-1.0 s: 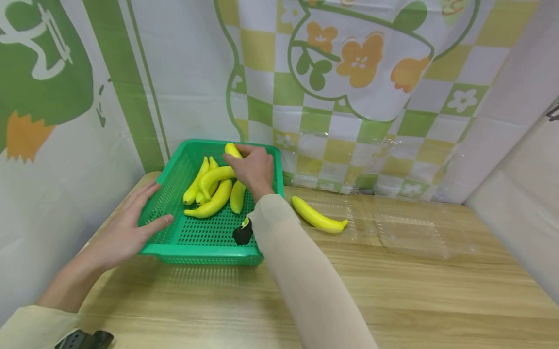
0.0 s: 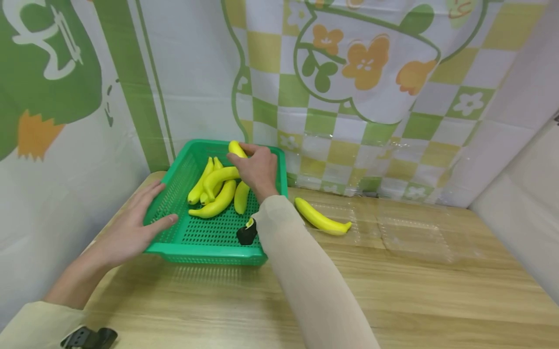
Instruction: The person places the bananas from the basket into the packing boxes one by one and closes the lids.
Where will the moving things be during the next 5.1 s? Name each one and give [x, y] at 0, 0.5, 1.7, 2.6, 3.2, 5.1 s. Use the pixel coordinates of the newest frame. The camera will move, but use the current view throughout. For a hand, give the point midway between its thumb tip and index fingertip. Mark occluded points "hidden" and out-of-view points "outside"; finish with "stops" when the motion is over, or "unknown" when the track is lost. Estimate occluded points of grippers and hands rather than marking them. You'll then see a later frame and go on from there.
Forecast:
yellow banana: [238, 151] [238, 151] [239, 143] [266, 154] [282, 158] [328, 185]
right hand: [227, 149] [226, 148] [227, 141] [252, 144] [267, 149] [315, 182]

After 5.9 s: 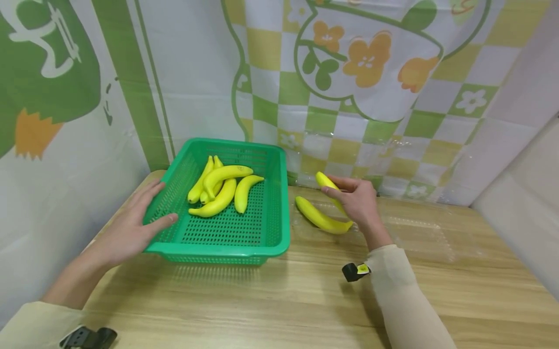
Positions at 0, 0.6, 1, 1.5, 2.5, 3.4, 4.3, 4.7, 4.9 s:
yellow banana: [329, 185] [323, 192] [319, 201] [319, 203] [319, 203] [325, 210] stops
right hand: [316, 183] [312, 191] [309, 200] [309, 203] [311, 201] [316, 189] [313, 187] [306, 182] [298, 176]

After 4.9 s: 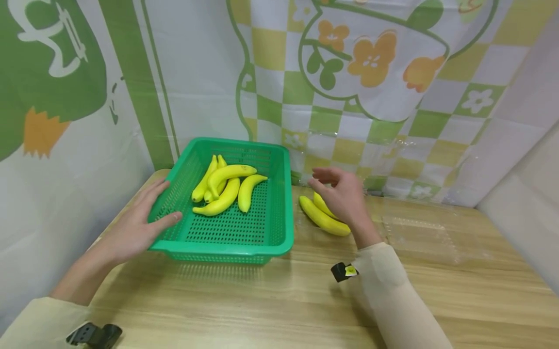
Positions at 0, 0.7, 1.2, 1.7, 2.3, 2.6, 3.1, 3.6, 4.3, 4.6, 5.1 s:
right hand: [302, 176] [286, 159] [259, 144] [244, 140] [238, 148] [235, 149] [235, 158] [235, 163] [234, 176] [235, 176] [236, 182]

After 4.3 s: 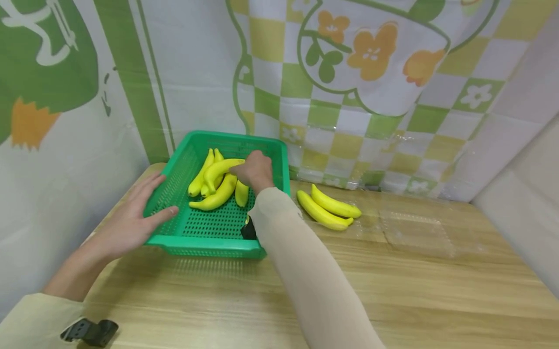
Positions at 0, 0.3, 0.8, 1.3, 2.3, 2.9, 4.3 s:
yellow banana: [242, 191] [242, 191] [242, 191] [241, 197] [243, 190] hidden [233, 138]
right hand: [231, 171] [232, 171] [233, 177] [232, 184] [237, 180] [237, 171] [232, 140]

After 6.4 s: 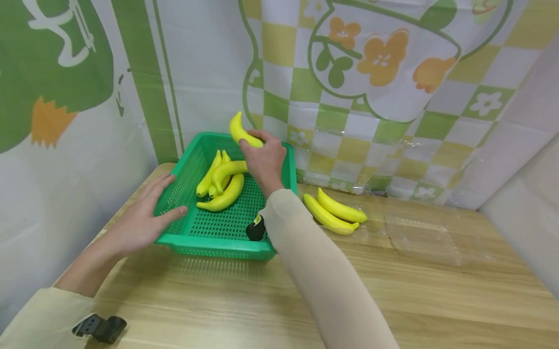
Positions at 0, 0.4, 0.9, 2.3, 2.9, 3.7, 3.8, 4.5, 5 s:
yellow banana: [245, 136] [245, 132] [246, 128] [290, 146] [311, 167] [329, 194] [328, 197] [322, 205] [322, 205]
right hand: [239, 136] [239, 131] [239, 128] [285, 147] [308, 169] [326, 195] [326, 198] [322, 206] [323, 204]

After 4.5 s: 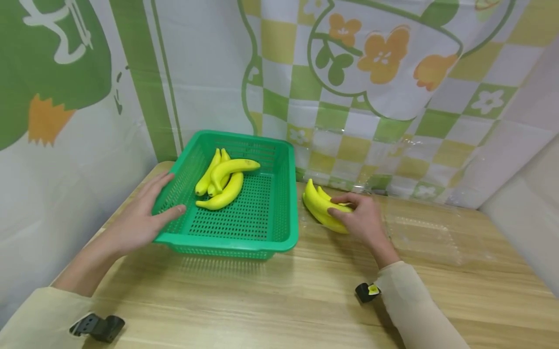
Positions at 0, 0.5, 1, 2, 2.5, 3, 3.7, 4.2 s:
right hand: [321, 205] [323, 203] [326, 199] [329, 193] [341, 189] [361, 177] [378, 138] [381, 135]

